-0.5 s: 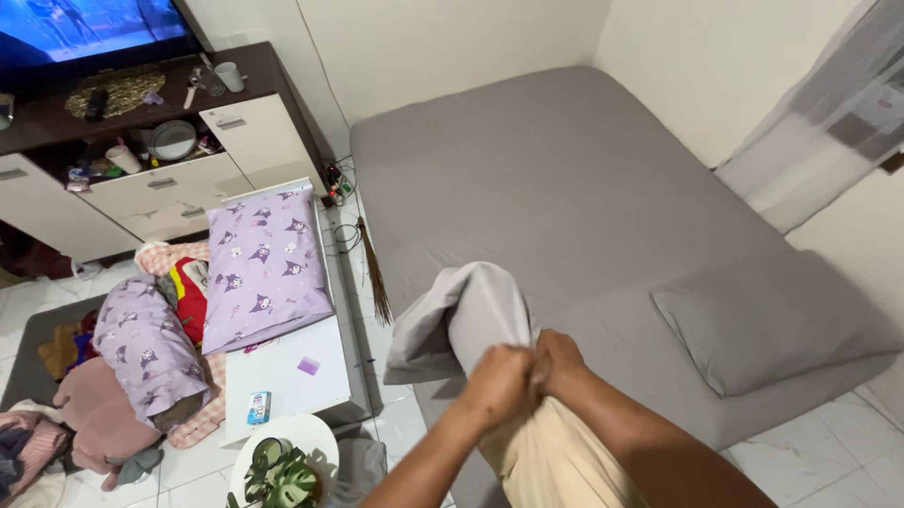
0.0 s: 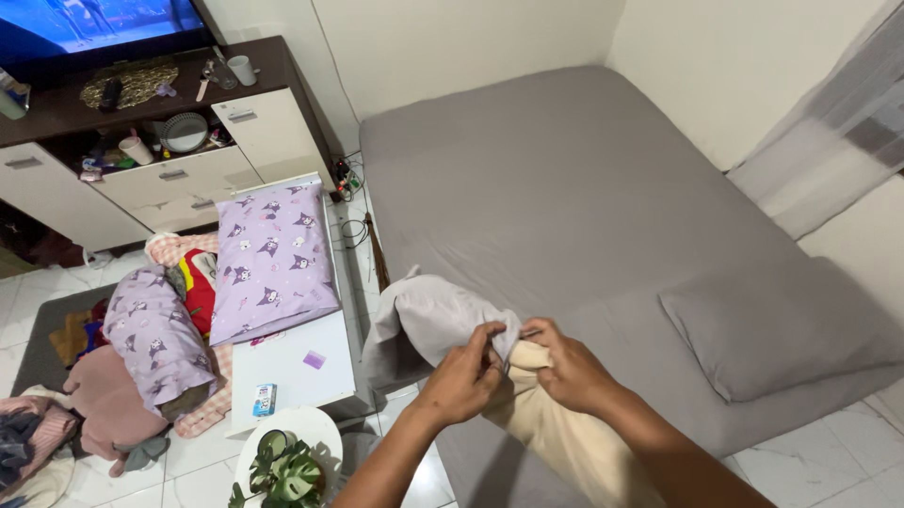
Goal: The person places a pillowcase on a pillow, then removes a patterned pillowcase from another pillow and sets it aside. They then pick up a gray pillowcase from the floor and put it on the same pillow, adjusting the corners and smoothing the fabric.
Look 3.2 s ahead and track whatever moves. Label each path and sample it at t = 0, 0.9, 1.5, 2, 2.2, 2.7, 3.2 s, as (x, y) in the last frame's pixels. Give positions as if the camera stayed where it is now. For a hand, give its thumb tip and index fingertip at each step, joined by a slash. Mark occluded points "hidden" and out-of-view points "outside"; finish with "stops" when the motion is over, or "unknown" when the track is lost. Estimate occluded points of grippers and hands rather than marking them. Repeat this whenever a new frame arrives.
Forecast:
gray pillowcase: (431, 322) (487, 359) (470, 312) (485, 260) (502, 268) (523, 291) (530, 316)
beige pillow: (565, 430) (588, 440) (577, 435) (575, 402) (579, 386) (600, 413) (591, 440)
left hand: (497, 366)/(502, 330) (453, 322)/(465, 290) (468, 330)/(458, 311) (450, 344)/(464, 335) (478, 355)/(474, 345) (398, 235)/(393, 223) (384, 283)/(373, 285)
right hand: (548, 373)/(529, 332) (587, 374)/(569, 367) (574, 367)/(583, 352) (617, 334)/(642, 332) (647, 292)/(657, 310) (639, 342)/(655, 345) (654, 336)/(678, 343)

